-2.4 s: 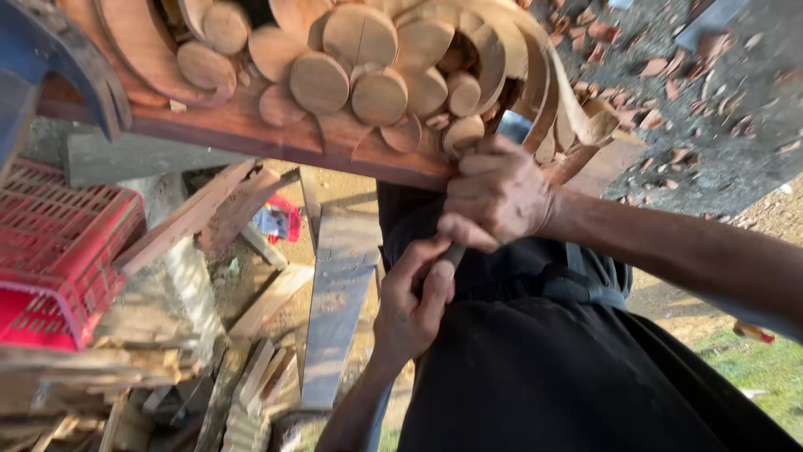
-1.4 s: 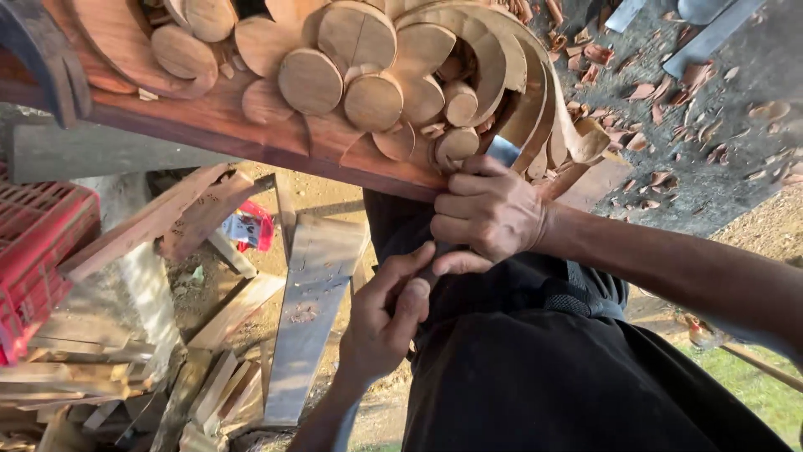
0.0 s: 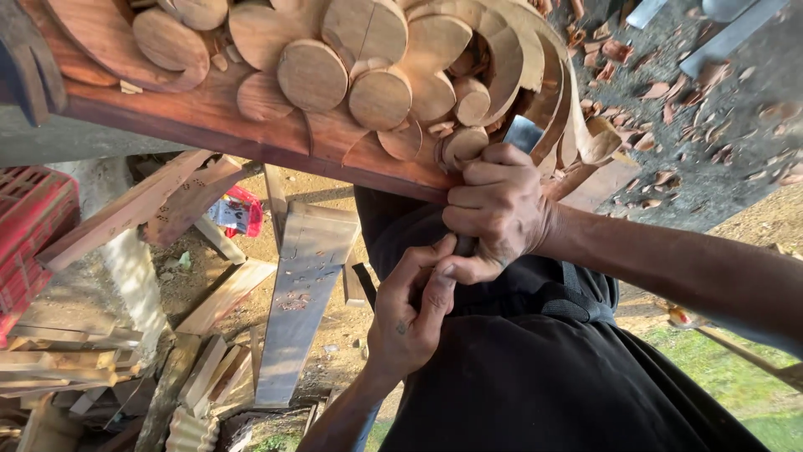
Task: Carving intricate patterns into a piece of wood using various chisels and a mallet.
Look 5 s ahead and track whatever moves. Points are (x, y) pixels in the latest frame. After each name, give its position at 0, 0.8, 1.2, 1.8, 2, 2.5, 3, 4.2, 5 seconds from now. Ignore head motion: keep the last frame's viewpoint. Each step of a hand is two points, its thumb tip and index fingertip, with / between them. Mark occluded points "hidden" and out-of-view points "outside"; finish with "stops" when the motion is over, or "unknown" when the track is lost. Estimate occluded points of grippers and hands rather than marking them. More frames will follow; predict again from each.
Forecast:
wide chisel with dark wooden handle: (479, 216) (485, 210) (492, 195) (469, 211) (478, 202) (482, 198) (499, 187) (494, 188) (493, 188)
left hand: (449, 273)/(457, 250) (455, 272)/(462, 247) (466, 255)/(476, 239) (435, 264)/(444, 232) (442, 260)/(450, 231) (454, 257)/(461, 226) (471, 247)/(477, 223) (473, 247)/(481, 240) (465, 247)/(476, 217)
right hand: (441, 266)/(475, 222) (443, 262)/(480, 222) (452, 233)/(488, 207) (449, 260)/(473, 209) (447, 263)/(478, 208) (451, 241)/(491, 200) (451, 239)/(496, 197) (462, 216)/(492, 192) (462, 227)/(496, 186)

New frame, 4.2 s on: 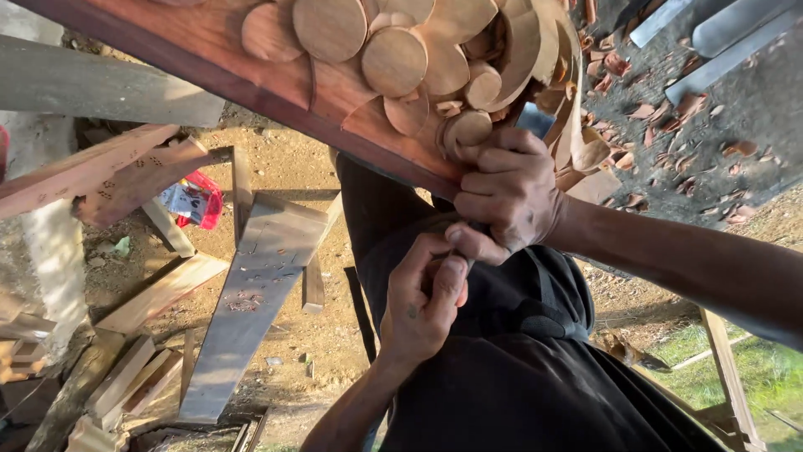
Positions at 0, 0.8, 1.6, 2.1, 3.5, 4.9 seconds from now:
wide chisel with dark wooden handle: (484, 203) (484, 203) (499, 195) (501, 184) (505, 181) hidden
left hand: (459, 260)/(467, 256) (451, 258)/(464, 230) (463, 248)/(472, 227) (469, 252)/(482, 230) (474, 247)/(476, 222) unknown
right hand: (450, 228)/(481, 209) (450, 238)/(485, 203) (454, 237)/(489, 198) (455, 229)/(481, 194) (462, 243)/(506, 195) (777, 67)/outside

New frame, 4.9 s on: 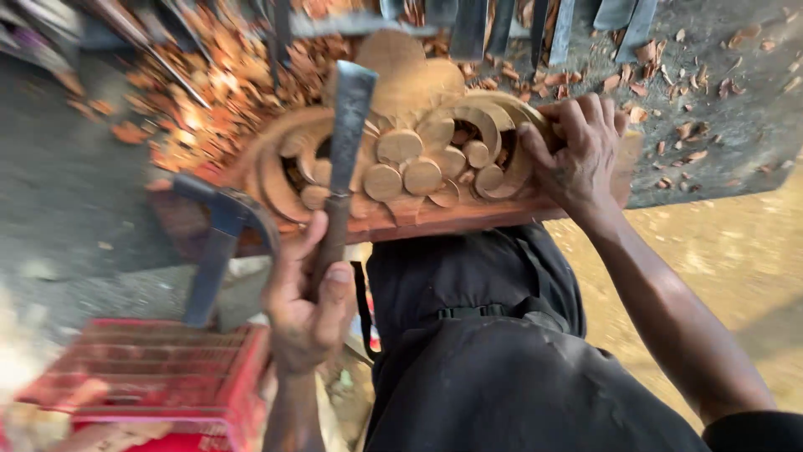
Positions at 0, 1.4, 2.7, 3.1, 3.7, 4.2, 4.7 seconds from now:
wide chisel with dark wooden handle: (338, 195) (287, 197) (446, 155) (473, 208) (474, 191) (480, 185) (485, 184)
left hand: (344, 269)/(321, 221) (323, 290)/(285, 230) (457, 220)/(443, 181) (488, 246)/(469, 219) (487, 228)/(479, 207) (487, 221)/(485, 206) (505, 221)/(501, 209)

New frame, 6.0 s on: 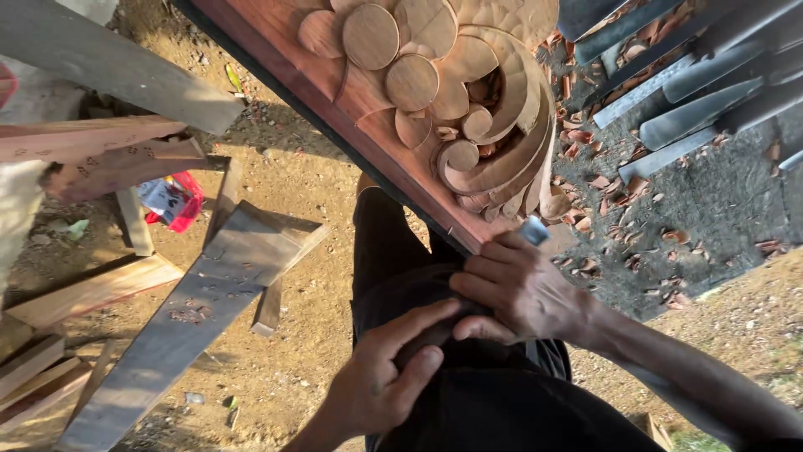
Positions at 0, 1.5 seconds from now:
wide chisel with dark wooden handle: (470, 299) (774, 128)
left hand: (436, 352)/(450, 303) outside
right hand: (450, 328)/(458, 281) (783, 96)/(734, 93)

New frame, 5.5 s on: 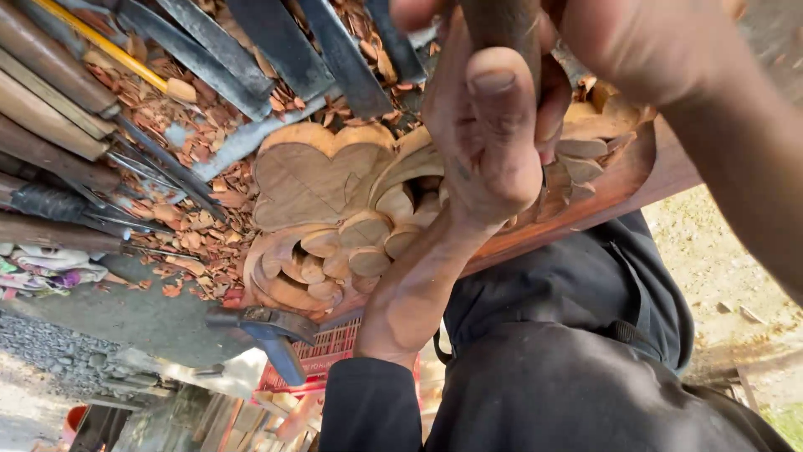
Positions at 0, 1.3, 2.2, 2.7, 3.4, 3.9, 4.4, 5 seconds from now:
wide chisel with dark wooden handle: (508, 63) (562, 76) (607, 78) (685, 115) (641, 77) (704, 163) (608, 77) (667, 135)
left hand: (496, 78)/(551, 37) (568, 80)/(570, 50) (618, 100)/(606, 50) (540, 123)/(542, 93) (729, 169)/(731, 105) (757, 185)/(772, 115) (752, 185)/(767, 127) (791, 221)/outside

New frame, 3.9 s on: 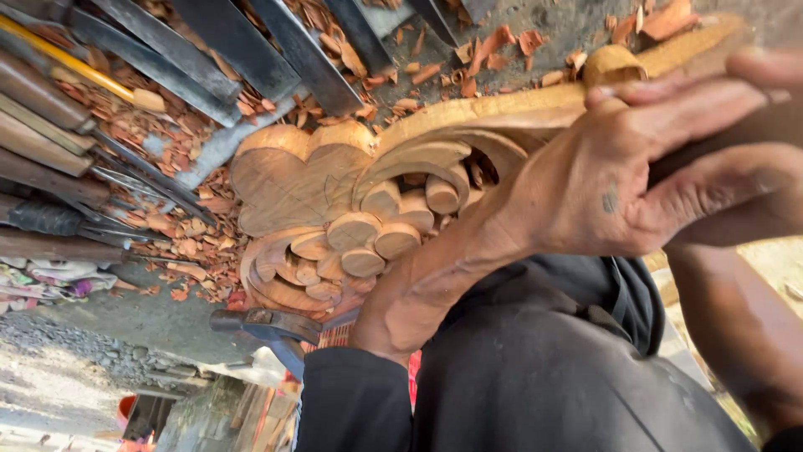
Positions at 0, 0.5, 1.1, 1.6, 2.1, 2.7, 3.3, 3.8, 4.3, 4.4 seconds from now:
wide chisel with dark wooden handle: (665, 169) (562, 80) (632, 135) (662, 247) (407, 170) (370, 185) (475, 119) (492, 115) (505, 113) (512, 111)
left hand: (729, 187)/(744, 107) (726, 185)/(743, 118) (770, 223)/(789, 174) (667, 294)/(694, 274) (392, 123)/(442, 120) (307, 163)/(401, 148) (443, 129)/(482, 93) (500, 115)/(511, 87) (509, 123)/(514, 64) (524, 128)/(527, 70)
right hand: (701, 108)/(602, 26) (631, 112)/(589, 73) (699, 162)/(715, 40) (585, 269)/(605, 222) (509, 279)/(508, 213) (557, 231)/(559, 211) (499, 143)/(487, 109) (517, 143)/(503, 120) (522, 159)/(496, 111) (540, 163)/(514, 131)

